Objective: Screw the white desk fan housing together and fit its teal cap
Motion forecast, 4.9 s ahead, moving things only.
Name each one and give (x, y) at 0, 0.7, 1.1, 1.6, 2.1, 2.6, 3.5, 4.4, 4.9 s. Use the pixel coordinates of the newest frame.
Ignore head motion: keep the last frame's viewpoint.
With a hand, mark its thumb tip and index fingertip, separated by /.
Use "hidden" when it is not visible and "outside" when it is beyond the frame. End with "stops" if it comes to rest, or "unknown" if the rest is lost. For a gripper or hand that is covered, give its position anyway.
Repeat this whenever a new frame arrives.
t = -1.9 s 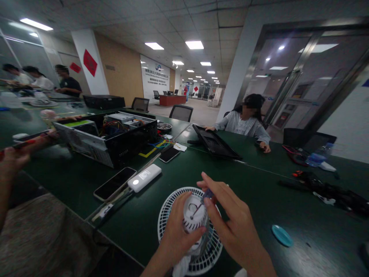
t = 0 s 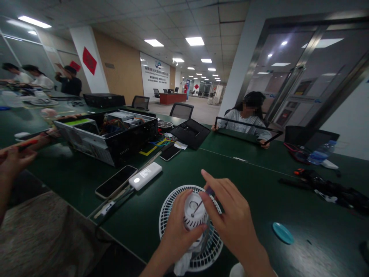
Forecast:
round teal cap: (283, 233) (283, 233) (283, 233) (283, 233) (283, 233) (283, 233) (284, 225) (191, 219) (193, 216)
right hand: (205, 193)/(200, 173) (208, 195)/(198, 183) (207, 192)/(203, 176) (210, 188)/(209, 181) (212, 187)/(212, 180) (226, 182)/(228, 183) (275, 204)/(277, 204) (198, 206)/(190, 209) (195, 207)/(187, 207)

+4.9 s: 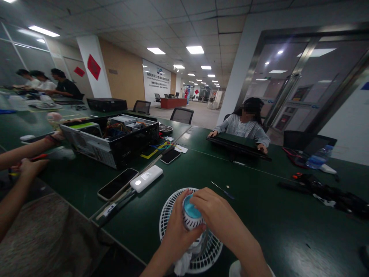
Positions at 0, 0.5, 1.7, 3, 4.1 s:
right hand: (195, 208)/(188, 208) (195, 206)/(187, 207) (195, 202)/(192, 201) (194, 205)/(190, 200) (197, 196)/(190, 195)

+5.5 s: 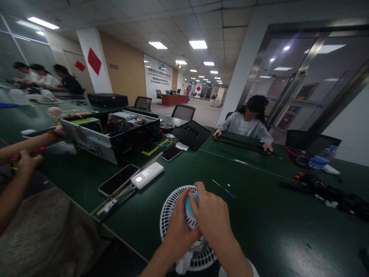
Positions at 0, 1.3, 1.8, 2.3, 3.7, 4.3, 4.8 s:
right hand: (195, 194)/(195, 190) (195, 193)/(194, 194) (197, 210)/(189, 205) (195, 192)/(194, 183) (195, 203)/(189, 197) (193, 209)/(192, 206) (196, 195)/(193, 193)

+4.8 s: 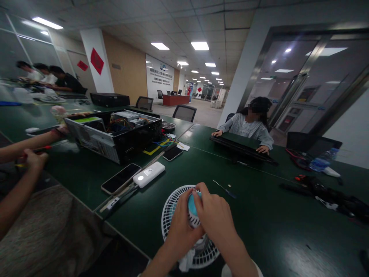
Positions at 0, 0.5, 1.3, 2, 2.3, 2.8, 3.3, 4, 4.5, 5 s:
round teal cap: (195, 203) (197, 204) (196, 203) (196, 203) (196, 204) (197, 204) (196, 204) (196, 205) (195, 206) (204, 208)
left hand: (203, 222)/(193, 191) (205, 221)/(194, 191) (205, 220)/(193, 191) (204, 221)/(194, 191) (204, 220)/(194, 191) (205, 221)/(193, 191) (204, 223)/(194, 191) (205, 220)/(193, 192) (205, 223)/(193, 190) (173, 208)/(169, 207)
right hand: (197, 193)/(195, 192) (198, 207)/(193, 203) (205, 204)/(193, 202) (196, 198)/(193, 196) (194, 196)/(191, 193) (202, 206)/(192, 205) (196, 196)/(194, 194) (199, 211)/(190, 205) (196, 194)/(192, 195) (208, 199)/(202, 200)

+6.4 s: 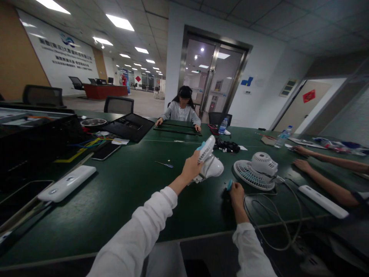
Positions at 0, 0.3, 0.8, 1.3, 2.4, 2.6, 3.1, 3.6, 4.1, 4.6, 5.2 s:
white desk fan: (206, 162) (165, 169) (139, 195) (139, 194) (139, 196) (139, 196) (139, 196) (140, 196) stops
small screwdriver: (164, 164) (164, 164) (164, 164) (164, 164) (164, 164) (164, 164) (164, 164) (164, 164) (169, 158) (157, 142) (131, 161)
round teal cap: (229, 185) (209, 185) (208, 185) (208, 185) (208, 185) (208, 185) (204, 182) (168, 167) (152, 171) stops
left hand: (204, 158)/(201, 153) (155, 167)/(152, 165) (117, 189)/(112, 183) (147, 181)/(141, 164) (145, 183)/(140, 167) (144, 185)/(140, 167) (149, 182)/(140, 166) stops
right hand: (229, 179)/(232, 178) (210, 183)/(212, 179) (221, 181)/(223, 177) (219, 177)/(221, 174) (136, 181)/(134, 186) (140, 187)/(134, 186) (200, 181)/(204, 178) (170, 170)/(172, 165) (172, 156)/(173, 154) (165, 137)/(170, 127) (134, 157)/(129, 149)

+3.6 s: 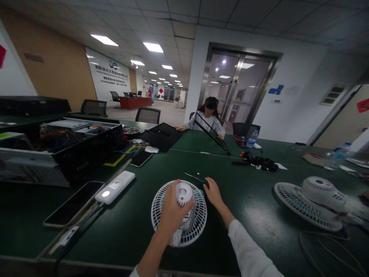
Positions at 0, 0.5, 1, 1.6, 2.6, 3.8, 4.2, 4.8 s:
small screwdriver: (196, 178) (201, 172) (215, 163) (185, 178) (183, 179) (181, 181) stops
round teal cap: (206, 184) (198, 189) stops
right hand: (201, 185)/(202, 179) (204, 171)/(205, 168) (222, 158)/(227, 148) (186, 175)/(182, 166) (186, 174)/(177, 163) (184, 176)/(175, 167) stops

